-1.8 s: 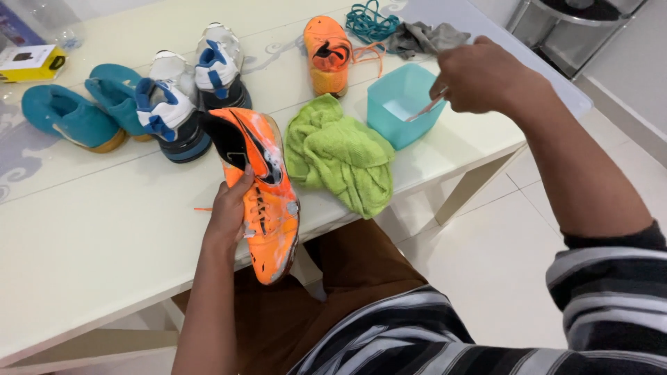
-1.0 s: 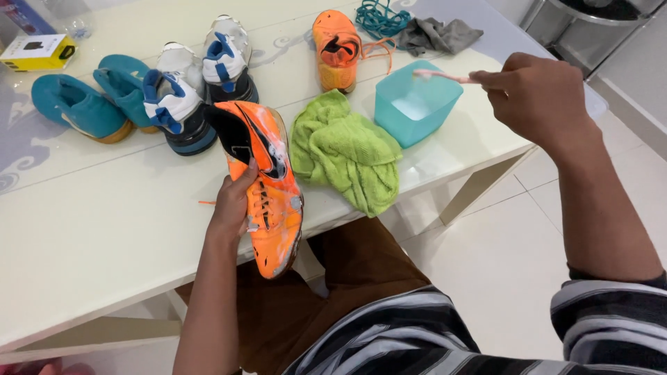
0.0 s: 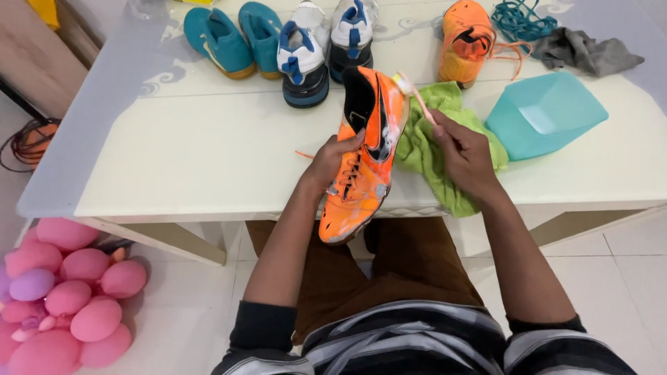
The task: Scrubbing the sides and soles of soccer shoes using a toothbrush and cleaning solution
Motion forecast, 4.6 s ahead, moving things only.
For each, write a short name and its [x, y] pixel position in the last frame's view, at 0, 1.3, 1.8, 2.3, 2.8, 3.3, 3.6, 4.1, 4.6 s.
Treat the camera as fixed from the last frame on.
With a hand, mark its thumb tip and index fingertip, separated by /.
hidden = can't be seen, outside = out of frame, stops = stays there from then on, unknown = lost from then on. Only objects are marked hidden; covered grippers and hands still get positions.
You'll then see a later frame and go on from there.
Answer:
pink toothbrush: [422, 105] [420, 127] [415, 135] [418, 132] [414, 144] [422, 123] [421, 125] [423, 122] [413, 141]
left hand: [386, 132]/[380, 121] [381, 126]/[354, 121] [384, 126]/[360, 119] [376, 129]/[361, 120] [371, 130]/[362, 120] [392, 128]/[355, 131] [384, 132]/[351, 136] [373, 138]/[372, 140] [377, 125]/[350, 135]
right hand: [439, 129]/[431, 112] [431, 146]/[425, 134] [427, 146]/[419, 152] [427, 144]/[424, 142] [421, 154]/[421, 149] [427, 139]/[429, 134] [426, 141]/[429, 139] [430, 138]/[430, 134] [420, 153]/[421, 153]

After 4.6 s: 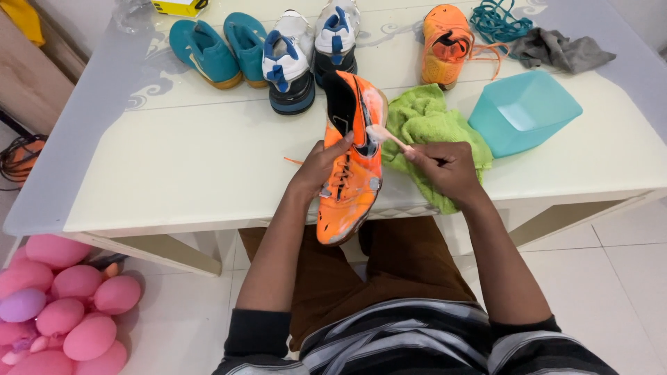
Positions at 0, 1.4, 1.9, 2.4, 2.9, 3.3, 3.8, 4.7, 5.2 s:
orange soccer shoe: [353, 157] [354, 154] [359, 130] [343, 140] stops
pink toothbrush: [397, 143] [406, 133] [411, 119] [408, 132] [395, 144] [392, 145] [391, 147] [397, 132] [397, 128]
left hand: [361, 129]/[337, 139] [371, 116]/[349, 129] [361, 100]/[364, 114] [361, 109]/[346, 107] [347, 118]/[353, 120] [338, 120]/[345, 127] [351, 117]/[358, 130] [352, 118]/[343, 127] [351, 125]/[336, 135]
right hand: [405, 155]/[406, 154] [412, 145]/[412, 142] [421, 133]/[417, 131] [413, 144]/[413, 136] [405, 158]/[400, 149] [405, 155]/[402, 145] [404, 157]/[400, 149] [408, 147]/[403, 136] [407, 145]/[404, 137]

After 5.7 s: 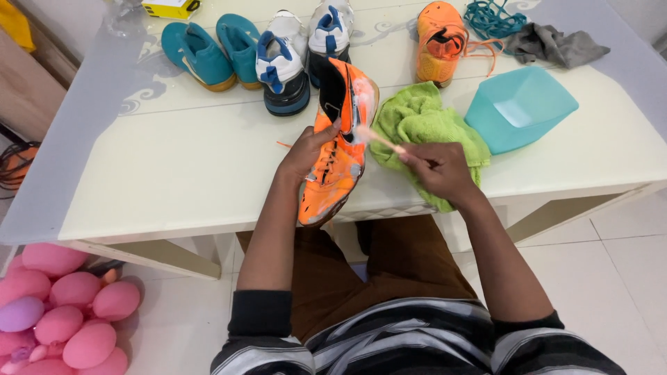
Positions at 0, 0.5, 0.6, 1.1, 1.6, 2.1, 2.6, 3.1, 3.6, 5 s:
pink toothbrush: [389, 144] [391, 140] [390, 140] [391, 135] [388, 144] [392, 134] [393, 127] [396, 124] [396, 126] [387, 152]
right hand: [400, 156]/[397, 148] [401, 152]/[395, 142] [401, 152]/[392, 143] [402, 149]/[392, 141] [403, 154]/[392, 147] [403, 151]/[394, 144] [406, 143]/[395, 141] [408, 140]/[397, 136] [406, 144]/[399, 136] [400, 159]/[389, 157]

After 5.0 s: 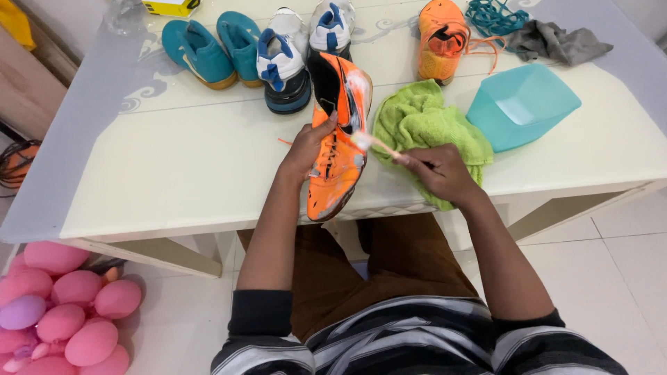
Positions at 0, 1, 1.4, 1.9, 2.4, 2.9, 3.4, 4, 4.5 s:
pink toothbrush: [388, 150] [392, 129] [395, 122] [387, 155] [398, 120] [389, 138] [391, 119] [404, 105] [396, 154]
left hand: [335, 113]/[325, 128] [337, 112]/[327, 126] [333, 118]/[322, 129] [340, 114]/[326, 130] [358, 120]/[342, 136] [344, 118]/[332, 133] [342, 122]/[335, 141] [349, 126]/[332, 131] [359, 113]/[346, 124]
right hand: [401, 156]/[390, 155] [404, 146]/[399, 135] [404, 140]/[398, 132] [403, 158]/[392, 165] [408, 140]/[402, 131] [405, 152]/[394, 149] [401, 138]/[396, 121] [415, 121]/[410, 108] [411, 171]/[403, 161]

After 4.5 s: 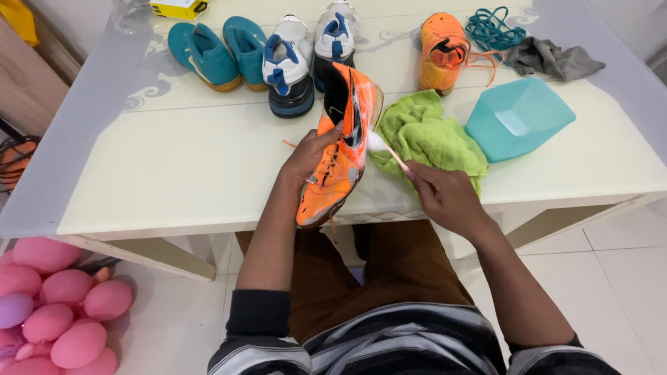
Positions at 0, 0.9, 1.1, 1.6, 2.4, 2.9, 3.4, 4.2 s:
pink toothbrush: [397, 159] [411, 174] [506, 131] [528, 118] [529, 124] [534, 127] [537, 111] [565, 104]
left hand: [363, 118]/[350, 129] [339, 126]/[333, 140] [344, 125]/[351, 133] [342, 127]/[338, 131] [349, 122]/[359, 126] [349, 124]/[358, 129] [344, 125]/[351, 125] [343, 124]/[350, 126]
right hand: [411, 176]/[404, 167] [426, 192]/[415, 180] [518, 156]/[508, 146] [577, 113]/[550, 114] [570, 116]/[548, 117] [566, 114]/[541, 117] [590, 117]/[581, 123] [602, 129]/[579, 109]

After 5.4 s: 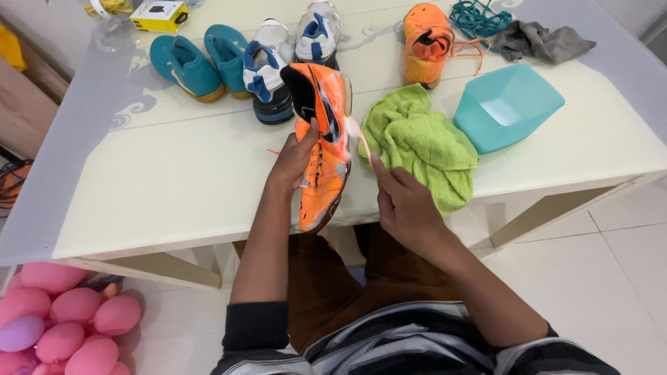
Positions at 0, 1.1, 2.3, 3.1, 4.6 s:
pink toothbrush: [366, 149] [365, 162] [355, 112] [362, 127] [355, 129]
left hand: [324, 113]/[296, 131] [324, 105]/[307, 122] [322, 110]/[297, 124] [320, 122]/[300, 135] [337, 116]/[330, 123]
right hand: [386, 188]/[370, 162] [388, 199]/[374, 177] [375, 155]/[360, 129] [386, 167]/[370, 146] [387, 162]/[365, 145]

